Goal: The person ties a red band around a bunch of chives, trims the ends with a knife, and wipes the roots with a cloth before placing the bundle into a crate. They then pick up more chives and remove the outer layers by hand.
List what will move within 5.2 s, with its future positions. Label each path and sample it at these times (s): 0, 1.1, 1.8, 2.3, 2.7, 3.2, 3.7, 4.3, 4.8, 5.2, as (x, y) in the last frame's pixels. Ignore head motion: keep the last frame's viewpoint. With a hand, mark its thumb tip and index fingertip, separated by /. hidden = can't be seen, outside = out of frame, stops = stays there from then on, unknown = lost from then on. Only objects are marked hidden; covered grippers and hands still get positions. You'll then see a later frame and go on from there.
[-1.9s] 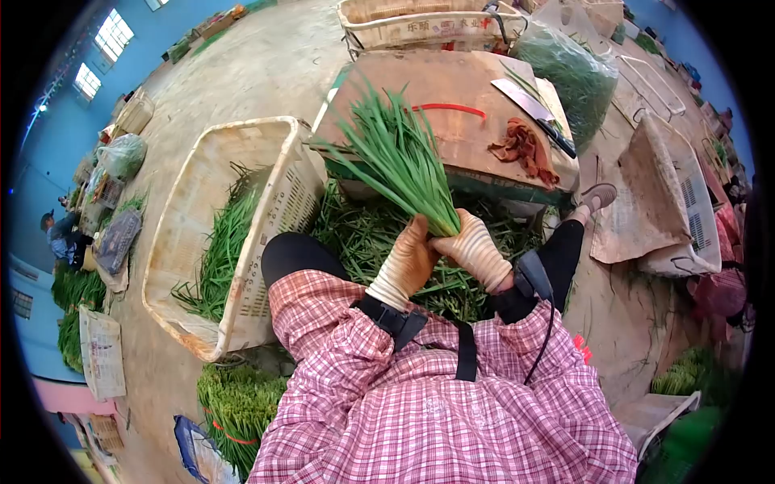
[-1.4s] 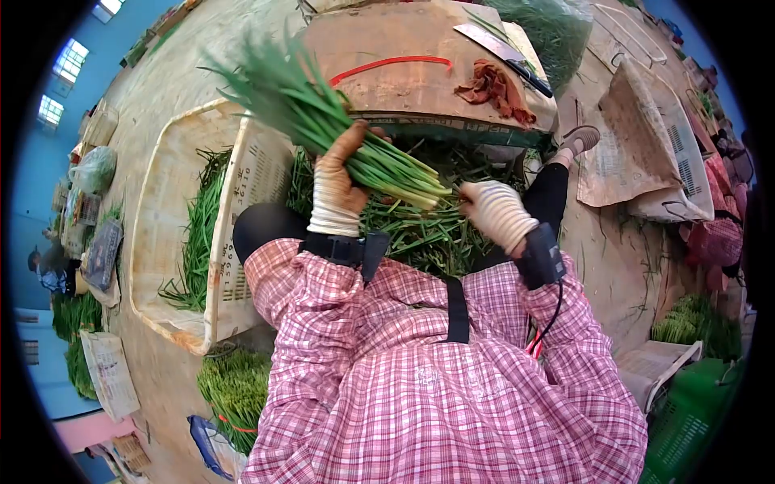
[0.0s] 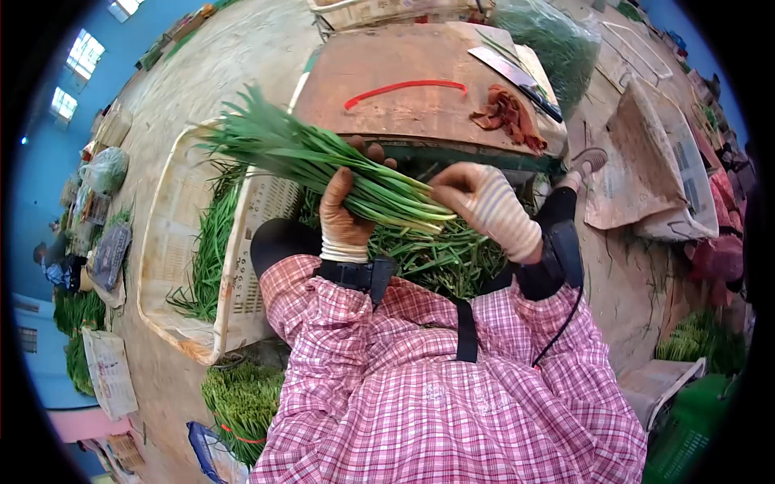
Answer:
bunch of cleaned chives: (325, 163) (397, 44) (391, 70) stops
left hand: (345, 173)/(352, 144) (372, 112)/(368, 96) (351, 85)/(349, 78) (345, 83)/(343, 76) (387, 87)/(377, 54) (394, 83)/(376, 63) (392, 85)/(386, 69) (399, 93)/(398, 71) stops
right hand: (438, 193)/(437, 187) (383, 79)/(387, 82) (420, 80)/(431, 93) (441, 84)/(444, 82) (433, 84)/(432, 79) (390, 56)/(401, 55) (394, 50)/(403, 61) (394, 52)/(402, 54) (384, 48)/(391, 48) (383, 43)/(384, 40)

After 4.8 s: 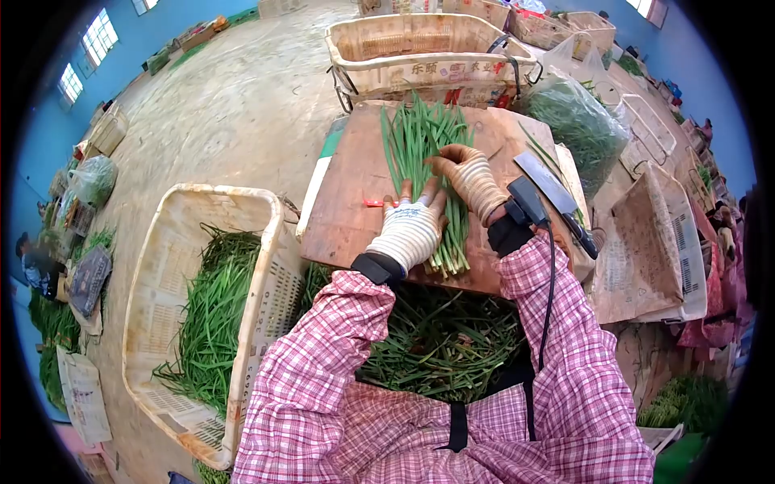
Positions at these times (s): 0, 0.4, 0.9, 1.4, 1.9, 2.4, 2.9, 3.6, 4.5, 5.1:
white plastic crate of loose chives: (208, 315) (208, 315) (208, 315) (208, 315) (208, 315) (219, 313) (232, 327) (234, 322) (228, 316) (219, 307)
bunch of chives with ragged outer leaves: hidden hidden hidden hidden hidden hidden hidden hidden (222, 324) (248, 291)
left hand: (442, 220)/(439, 190) (441, 222)/(442, 188) (442, 222)/(446, 199) (441, 222)/(449, 202) (259, 241)/(264, 234) (208, 285)/(211, 279) (239, 357)/(243, 347) (288, 259)/(291, 258) (226, 302)/(227, 302) (258, 263)/(254, 264)
right hand: (433, 157)/(437, 153) (429, 145)/(429, 137) (435, 129)/(443, 129) (471, 96)/(462, 88) (350, 318)/(347, 304) (230, 255)/(226, 250) (234, 263)/(232, 259) stops

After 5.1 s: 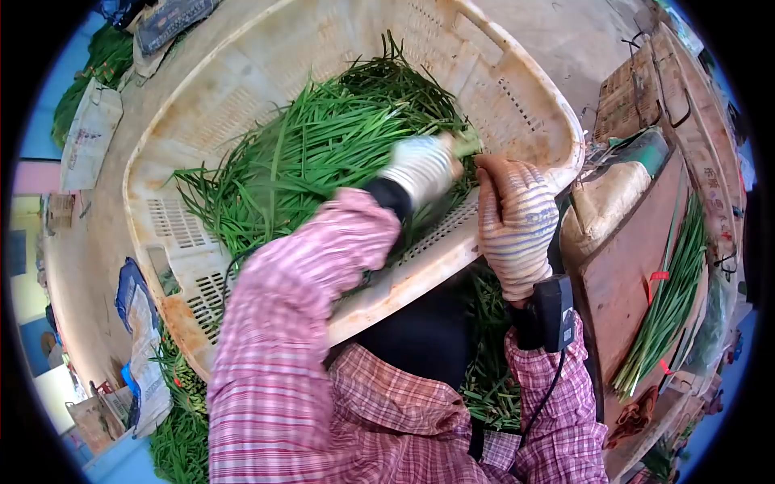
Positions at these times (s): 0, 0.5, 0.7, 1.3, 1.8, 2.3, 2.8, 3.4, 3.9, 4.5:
white plastic crate of loose chives: (341, 163) (353, 160) (352, 157) (360, 157) (366, 151) (372, 150) (376, 149) (382, 152) (388, 144) (388, 146)
bunch of chives with ragged outer leaves: (406, 179) (345, 140) (379, 191) (357, 159) (341, 137) (359, 151) (344, 139) (358, 159) (358, 128) (358, 96)
left hand: (453, 163)/(440, 154) (394, 113)/(391, 105) (420, 185)/(424, 170) (406, 154)/(392, 113) (383, 125)/(371, 106) (400, 145)/(398, 106) (385, 126)/(379, 104) (411, 154)/(403, 129) (408, 123)/(403, 94) (417, 92)/(420, 75)

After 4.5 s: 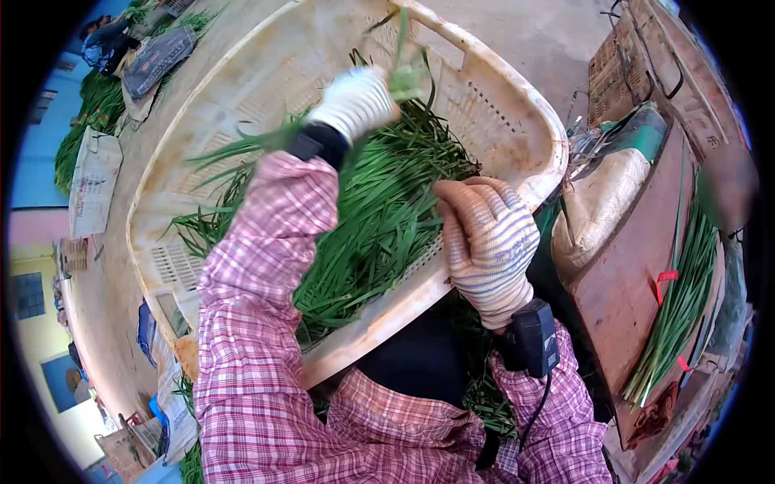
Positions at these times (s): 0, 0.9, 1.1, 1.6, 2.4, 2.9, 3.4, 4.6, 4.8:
white plastic crate of loose chives: (337, 191) (336, 184) (337, 186) (331, 181) (318, 190) (321, 179) stops
bunch of chives with ragged outer leaves: (327, 127) (390, 197) (390, 196) (355, 177) (343, 219) (184, 258) (317, 282) outside (486, 483)
left hand: (385, 113)/(387, 93) (444, 187)/(433, 162) (444, 185)/(438, 160) (404, 150)/(394, 111) (359, 181)/(347, 146) (115, 206)/(112, 149) (364, 287)/(346, 92) outside/(486, 462) outside/(499, 481)
right hand: (444, 212)/(444, 189) (444, 210)/(445, 192) (444, 210)/(445, 192) (447, 211)/(450, 194) (417, 157)/(431, 145) (419, 167)/(439, 126) (273, 274)/(290, 173) (555, 453)/(559, 425) (548, 435)/(545, 423)

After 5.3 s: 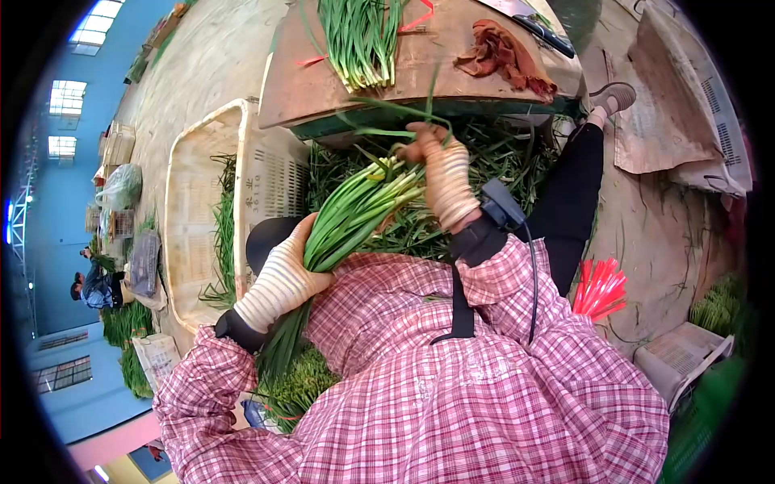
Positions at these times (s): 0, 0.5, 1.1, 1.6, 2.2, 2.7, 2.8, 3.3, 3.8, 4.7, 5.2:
bunch of chives with ragged outer leaves: (321, 248) (315, 242) (320, 243) (320, 239) (328, 230) (330, 241) (321, 242) (320, 244) (318, 247) (286, 261) (296, 256)
left hand: (331, 277)/(316, 212) (328, 267)/(313, 208) (342, 252)/(352, 224) (339, 255)/(348, 230) (345, 256)/(350, 205) (341, 274)/(348, 217) (334, 275)/(338, 219) (336, 270)/(323, 214) (329, 278)/(322, 223) (298, 280)/(299, 240) (303, 274)/(314, 238)
right hand: (420, 123)/(411, 128) (403, 150)/(403, 143) (384, 185)/(380, 171) (405, 163)/(409, 149) (427, 150)/(429, 149) (428, 129)/(421, 127) (464, 119)/(457, 117) (387, 175)/(383, 168) (419, 141)/(413, 132) (466, 143)/(478, 140) (432, 145)/(431, 140)

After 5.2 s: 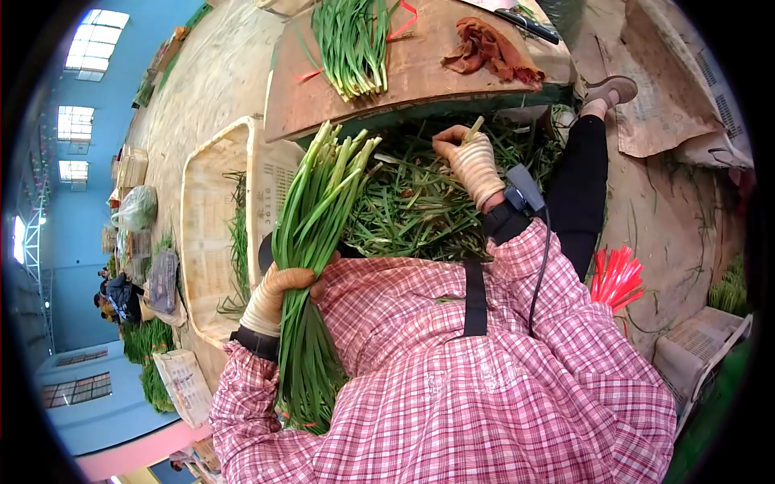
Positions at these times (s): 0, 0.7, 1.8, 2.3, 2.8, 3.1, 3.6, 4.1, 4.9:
bunch of chives with ragged outer leaves: (303, 257) (324, 258) (285, 237) (263, 238) (268, 231) (273, 241) (273, 250) (289, 250) (287, 236)
left hand: (309, 273)/(319, 240) (328, 279)/(340, 248) (293, 271)/(282, 215) (264, 253)/(250, 209) (263, 255)/(277, 225) (278, 256)/(284, 230) (271, 268)/(279, 245) (285, 266)/(300, 248) (285, 254)/(283, 223)
right hand: (427, 145)/(427, 141) (413, 161)/(412, 157) (431, 156)/(438, 124) (468, 143)/(472, 133) (365, 175)/(352, 157) (383, 175)/(381, 169) (441, 132)/(434, 113) (367, 183)/(359, 170) (398, 189)/(395, 187)

